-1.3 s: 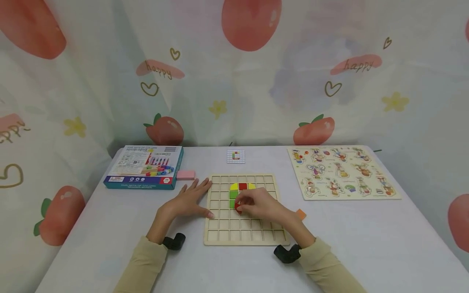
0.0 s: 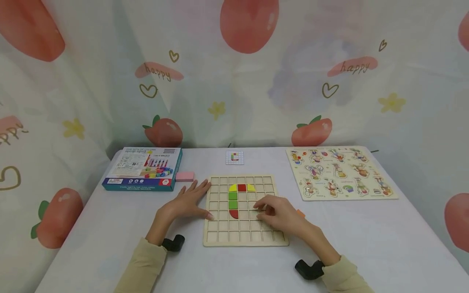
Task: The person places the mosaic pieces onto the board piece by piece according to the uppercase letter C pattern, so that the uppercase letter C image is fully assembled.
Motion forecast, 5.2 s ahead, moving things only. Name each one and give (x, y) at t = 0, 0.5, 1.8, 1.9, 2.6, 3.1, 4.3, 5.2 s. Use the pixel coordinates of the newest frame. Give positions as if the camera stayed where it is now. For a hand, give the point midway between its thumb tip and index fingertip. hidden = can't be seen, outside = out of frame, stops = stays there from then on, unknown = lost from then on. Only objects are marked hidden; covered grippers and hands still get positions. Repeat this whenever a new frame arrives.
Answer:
orange square mosaic piece: (301, 214) hidden hidden hidden (280, 209) (255, 210) (244, 215) (244, 215)
right hand: (264, 212) (285, 211) (305, 214) (305, 213) (286, 205) (264, 208) (267, 214) (297, 220)

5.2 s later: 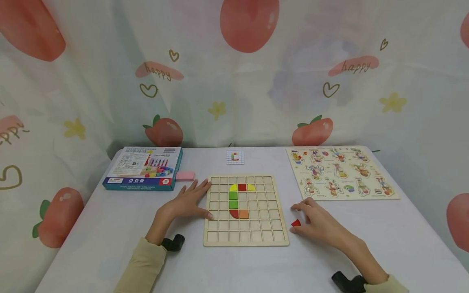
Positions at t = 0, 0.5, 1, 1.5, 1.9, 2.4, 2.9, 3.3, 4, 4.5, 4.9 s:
red quarter-circle mosaic piece: (296, 223) (293, 221) (295, 220) (294, 222) (295, 226) (289, 220) (286, 218) (279, 213) (254, 209) stops
right hand: (297, 219) (295, 221) (295, 224) (295, 225) (299, 229) (293, 223) (290, 220) (283, 213) (260, 205) (261, 210) (260, 210)

